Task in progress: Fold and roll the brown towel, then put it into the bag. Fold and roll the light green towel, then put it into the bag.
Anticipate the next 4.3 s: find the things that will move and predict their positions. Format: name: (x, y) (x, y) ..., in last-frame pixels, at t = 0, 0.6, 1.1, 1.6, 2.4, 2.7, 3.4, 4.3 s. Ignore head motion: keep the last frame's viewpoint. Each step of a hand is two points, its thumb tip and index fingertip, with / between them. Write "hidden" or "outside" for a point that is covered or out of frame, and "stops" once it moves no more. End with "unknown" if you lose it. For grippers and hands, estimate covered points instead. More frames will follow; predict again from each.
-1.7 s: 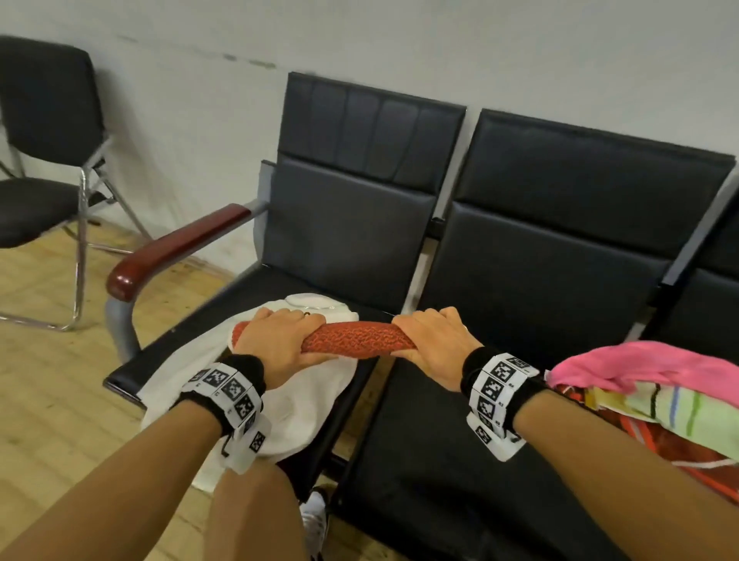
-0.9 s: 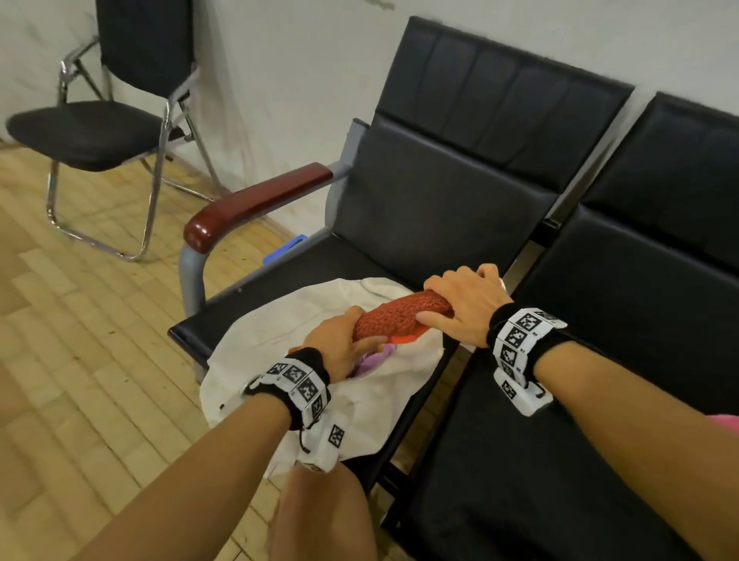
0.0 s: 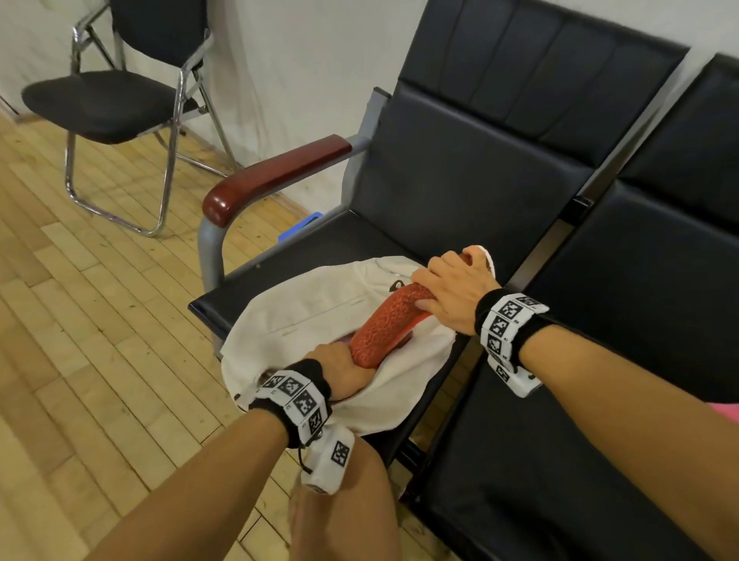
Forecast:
rolled reddish-brown towel: (406, 304) (338, 308) (352, 302) hidden hidden hidden hidden hidden
light green striped towel: outside outside outside outside outside outside outside (568, 346)
white bag: (335, 345) (333, 341) (333, 338) (344, 323) stops
bright pink towel: (727, 411) (727, 411) (727, 411) (727, 411) (727, 411) (727, 411) outside outside
yellow towel with white trim: outside outside outside outside outside outside outside (713, 534)
rust-brown towel with orange and white trim: (702, 477) (702, 477) (702, 477) (702, 477) (702, 477) outside outside outside
left hand: (385, 363)/(366, 350) (332, 322)/(271, 269) (346, 309)/(294, 252) (411, 325)/(369, 257) outside/(738, 392) outside outside (668, 271)/(690, 266)
right hand: (416, 299)/(417, 283) (359, 324)/(340, 305) (373, 339)/(378, 337) (462, 348)/(464, 341) outside outside outside outside

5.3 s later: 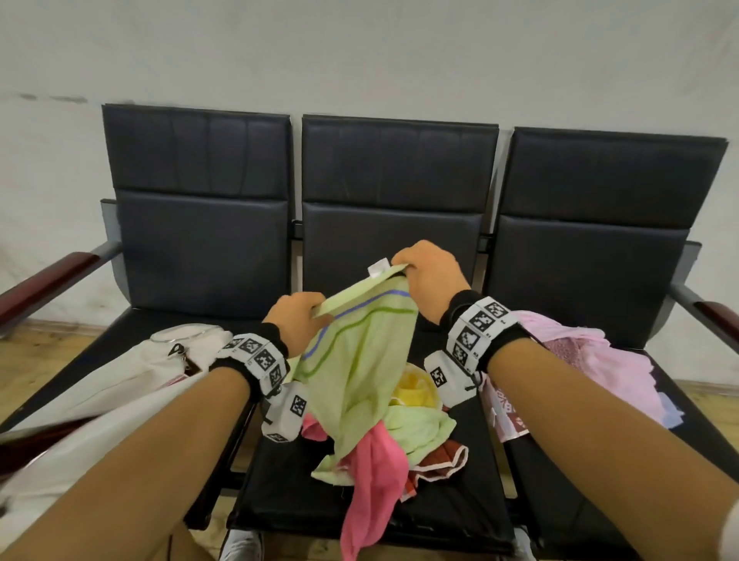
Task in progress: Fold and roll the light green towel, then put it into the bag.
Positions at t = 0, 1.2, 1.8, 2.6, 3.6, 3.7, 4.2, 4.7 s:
light green striped towel: (360, 364) (392, 331) (394, 197) (388, 366) (379, 432) stops
bright pink towel: (372, 474) (392, 407) (377, 351) (374, 399) stops
yellow towel with white trim: (412, 390) (375, 434) (393, 401) (385, 417) hidden hidden hidden hidden
rust-brown towel with orange and white trim: (436, 463) (461, 457) stops
left hand: (330, 314)/(324, 322) (302, 259)/(300, 267) (278, 74)/(286, 76) (321, 361)/(318, 365) (299, 474)/(297, 485) (299, 478)/(296, 487) (326, 514)/(332, 509) (319, 494)/(323, 493)
right hand: (405, 269)/(391, 268) (480, 256)/(478, 269) (514, 73)/(500, 68) (454, 372)/(449, 377) (447, 497)/(454, 515) (446, 496)/(455, 514) (433, 527)/(416, 513) (422, 508)/(417, 504)

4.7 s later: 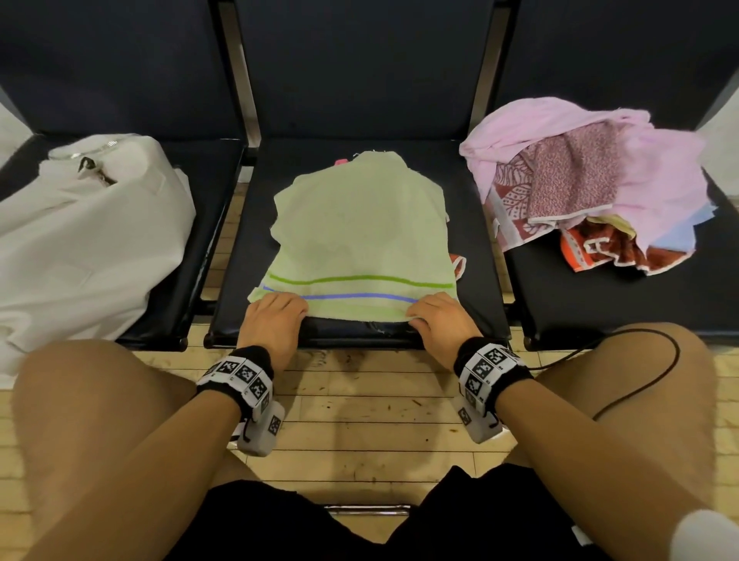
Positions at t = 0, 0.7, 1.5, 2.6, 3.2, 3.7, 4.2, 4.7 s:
left hand: (300, 312)/(306, 311) (308, 317)/(305, 311) (309, 327)/(322, 308) (310, 316)/(315, 311) (318, 326)/(318, 313) (306, 319)/(313, 305) (317, 316)/(318, 309) (306, 328)/(317, 313)
right hand: (414, 317)/(408, 314) (437, 341)/(415, 329) (420, 316)/(411, 314) (430, 324)/(410, 308) (426, 339)/(416, 323) (437, 329)/(417, 310) (421, 331)/(414, 320) (429, 331)/(414, 319)

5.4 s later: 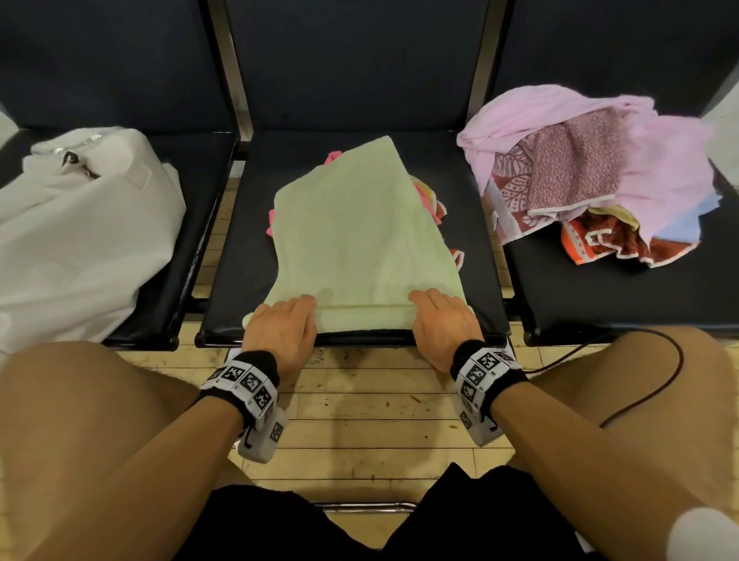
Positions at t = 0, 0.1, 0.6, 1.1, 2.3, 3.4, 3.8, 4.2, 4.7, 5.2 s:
light green striped towel: (358, 245) (358, 246) (356, 244) (354, 254) (352, 257) (351, 259) (350, 258) (350, 280) (356, 285) (355, 288)
left hand: (309, 316)/(310, 307) (309, 319)/(310, 307) (319, 328)/(315, 313) (306, 328)/(313, 313) (296, 331)/(314, 311) (294, 329)/(311, 308) (306, 313)/(307, 303) (310, 317)/(301, 315) (297, 331)/(310, 313) (314, 321)/(306, 315)
right hand: (423, 318)/(413, 300) (426, 321)/(414, 307) (410, 329)/(407, 315) (419, 321)/(409, 310) (416, 320)/(411, 318) (424, 325)/(406, 311) (414, 318)/(412, 306) (417, 313)/(423, 313) (419, 317)/(406, 311) (410, 315)/(413, 309)

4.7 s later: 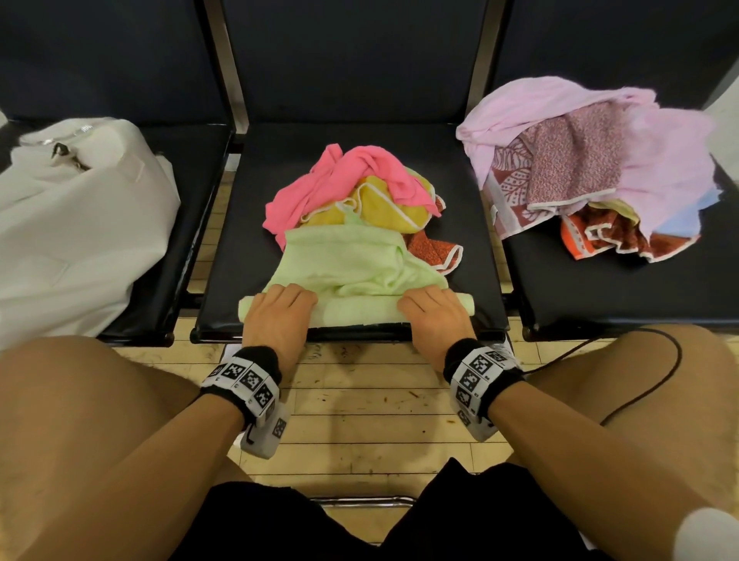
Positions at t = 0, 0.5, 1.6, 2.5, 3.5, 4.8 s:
light green striped towel: (353, 280) (353, 283) (360, 293) (362, 303) (358, 299) (357, 190)
left hand: (294, 327)/(307, 309) (312, 317)/(303, 311) (323, 322)/(315, 307) (318, 313)/(319, 297) (335, 337)/(324, 314) (251, 188)/(258, 161)
right hand: (417, 312)/(405, 306) (409, 310)/(412, 305) (405, 312)/(405, 302) (406, 312)/(403, 306) (397, 325)/(395, 305) (457, 200)/(444, 162)

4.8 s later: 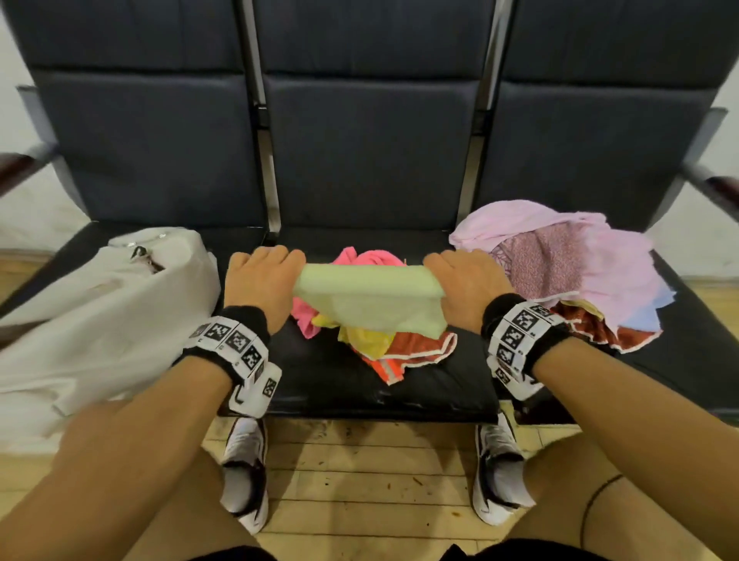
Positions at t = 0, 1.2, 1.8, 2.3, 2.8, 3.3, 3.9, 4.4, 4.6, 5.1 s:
light green striped towel: (369, 291) (361, 364) (361, 371) (354, 369) (357, 380) (353, 377) (357, 388) (358, 382) (357, 382) (349, 378)
left hand: (290, 288)/(297, 270) (263, 393)/(280, 360) (326, 395)/(323, 378) (326, 393)/(330, 373) (337, 394)/(333, 382) (332, 384)/(334, 378) (342, 392)/(332, 368) (335, 379)/(334, 365) (345, 403)/(332, 365) (326, 390)/(312, 375)
right hand: (447, 301)/(436, 273) (453, 399)/(430, 375) (428, 386)/(424, 382) (404, 402)/(400, 380) (403, 389)/(410, 388) (396, 410)/(393, 384) (387, 386)/(400, 379) (395, 403)/(396, 371) (393, 402)/(398, 371) (407, 387)/(388, 361)

